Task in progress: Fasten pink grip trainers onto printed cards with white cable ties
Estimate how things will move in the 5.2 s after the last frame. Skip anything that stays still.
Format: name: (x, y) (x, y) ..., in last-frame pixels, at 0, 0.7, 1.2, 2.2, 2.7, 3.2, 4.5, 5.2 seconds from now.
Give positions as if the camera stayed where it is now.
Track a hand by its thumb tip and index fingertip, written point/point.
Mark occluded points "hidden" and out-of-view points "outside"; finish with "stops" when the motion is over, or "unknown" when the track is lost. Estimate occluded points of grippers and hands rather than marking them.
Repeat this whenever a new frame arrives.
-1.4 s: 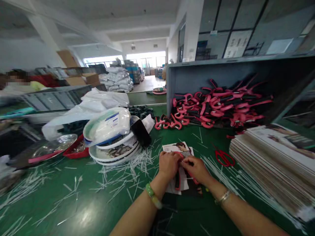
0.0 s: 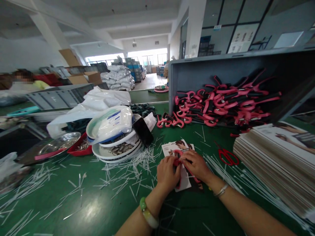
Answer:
pink and black grip trainer: (181, 163) (182, 163) (182, 165) (181, 165) (181, 165) (181, 165) (186, 164) (187, 165)
printed card: (181, 168) (182, 167) (182, 169) (181, 168) (181, 168) (181, 168) (187, 166) (188, 168)
white cable tie: hidden hidden (174, 178) (181, 172) (181, 173) (183, 173) (180, 173) (185, 175)
left hand: (180, 165)/(178, 158) (180, 160)/(180, 159) (170, 177)/(169, 176) (176, 175)/(179, 173) (176, 176)/(180, 175) (181, 176)/(184, 174) (174, 176)/(173, 172) (180, 174)/(176, 171)
right hand: (182, 160)/(180, 161) (187, 168)/(186, 172) (195, 181)/(192, 186) (182, 174)/(183, 179) (182, 176)/(186, 181) (180, 177)/(184, 180) (182, 175)/(183, 180) (186, 179)/(189, 186)

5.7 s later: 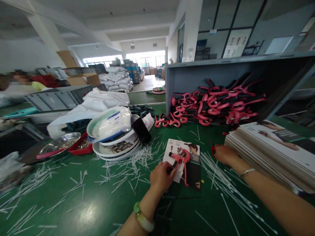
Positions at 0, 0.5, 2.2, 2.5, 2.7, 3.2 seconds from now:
red scissors: (215, 150) (210, 161) (199, 176) (193, 172) (190, 168) (188, 166)
left hand: (175, 169)/(172, 168) (183, 164)/(182, 165) (166, 161)/(164, 159) (173, 169)/(171, 168) stops
right hand: (217, 153)/(216, 152) (210, 161)/(206, 153) (193, 185)/(197, 181) (190, 184)/(191, 175) (188, 181)/(190, 173) (187, 179)/(188, 170)

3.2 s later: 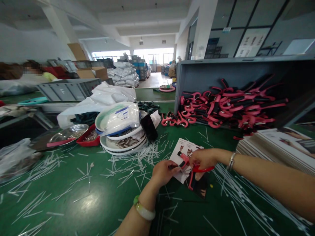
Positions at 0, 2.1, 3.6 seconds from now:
pink and black grip trainer: (187, 163) (94, 191) (94, 191)
printed card: (189, 165) (104, 186) (104, 186)
red scissors: (199, 170) (231, 155) (231, 155)
white cable tie: hidden (222, 163) (192, 163)
left hand: (179, 168)/(178, 167) (183, 157)/(174, 156) (184, 158)/(176, 148)
right hand: (197, 183)/(198, 173) (223, 163)/(221, 168) (202, 167)/(201, 170)

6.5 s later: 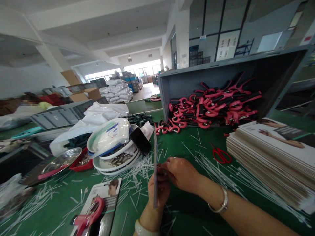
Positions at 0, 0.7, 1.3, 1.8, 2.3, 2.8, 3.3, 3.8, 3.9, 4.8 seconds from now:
printed card: (156, 168) (178, 166) (184, 172) (174, 166) (177, 167) (177, 168) (177, 168) (177, 168) (178, 168) (169, 159)
white cable tie: (159, 165) (174, 157) (185, 152) (173, 154) (174, 155) (174, 155) (174, 155) hidden hidden hidden
white cable tie: hidden hidden hidden hidden hidden hidden hidden (219, 206) (218, 202) (193, 168)
left hand: (160, 170)/(158, 166) (169, 169)/(168, 159) (176, 171)/(173, 163) (176, 177)/(171, 163) (177, 179)/(172, 163) (177, 180)/(173, 164) (178, 181)/(173, 164) (178, 180)/(173, 164) (178, 181)/(173, 164) (173, 170)/(167, 159)
right hand: (166, 170)/(162, 170) (185, 152)/(180, 147) (183, 150)/(181, 152) (242, 205)/(237, 205) (242, 216)/(241, 218) (241, 199)/(230, 201) (238, 202)/(229, 204) (236, 212)/(226, 214) (235, 213)/(225, 213) (193, 168)/(194, 169)

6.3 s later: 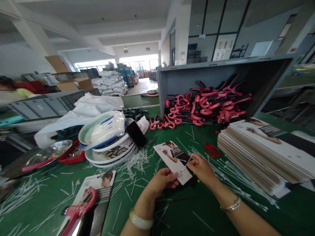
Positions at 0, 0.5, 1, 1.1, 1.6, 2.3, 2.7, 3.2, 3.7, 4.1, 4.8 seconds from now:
printed card: (175, 161) (176, 160) (176, 160) (176, 160) (176, 155) (177, 154) (172, 154) (168, 159) (177, 164) (180, 168) (180, 168)
pink and black grip trainer: hidden hidden hidden hidden hidden hidden hidden hidden hidden (167, 120) (176, 132)
white cable tie: (188, 161) (187, 161) (187, 161) (187, 160) (177, 157) (184, 163) (182, 162) (172, 170) (177, 179) (183, 180) (183, 180)
left hand: (179, 174)/(179, 175) (178, 173)/(178, 174) (178, 173)/(177, 173) (177, 172)/(176, 173) (172, 167)/(176, 166) (185, 160)/(184, 163) (181, 158)/(180, 162) (172, 172)/(171, 171) (162, 167)/(161, 168) (170, 180)/(167, 165) (171, 179)/(168, 165)
right hand: (188, 164)/(189, 156) (191, 153)/(190, 154) (190, 151)/(191, 157) (193, 151)/(192, 156) (186, 172)/(180, 164) (191, 160)/(191, 166) (188, 165)/(182, 161) (181, 175)/(173, 170) (178, 142)/(178, 141) (161, 123)/(162, 120) (168, 130)/(169, 127)

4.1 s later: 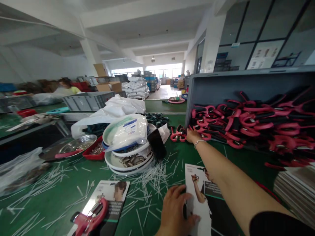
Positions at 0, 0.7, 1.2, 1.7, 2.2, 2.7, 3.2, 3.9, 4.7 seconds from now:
printed card: (204, 200) (204, 200) (204, 200) (204, 200) (204, 200) (204, 200) (204, 200) (204, 200) (207, 205)
pink and black grip trainer: (193, 134) (204, 151) (215, 153) (215, 185) (212, 207) (211, 204) (213, 209) (213, 209) (214, 214)
left hand: (197, 223)/(193, 197) (199, 222)/(194, 198) (200, 225)/(195, 199) (203, 231)/(197, 200) (185, 218)/(190, 188) (210, 184)/(209, 180) (211, 195)/(215, 195) (208, 202)/(217, 196) (213, 201)/(216, 201)
right hand: (185, 135)/(186, 132) (194, 146)/(194, 143) (204, 140)/(205, 138) (216, 188)/(217, 184) (223, 231)/(221, 222) (219, 214)/(214, 217) (213, 202)/(212, 207) (212, 202)/(215, 208) unknown

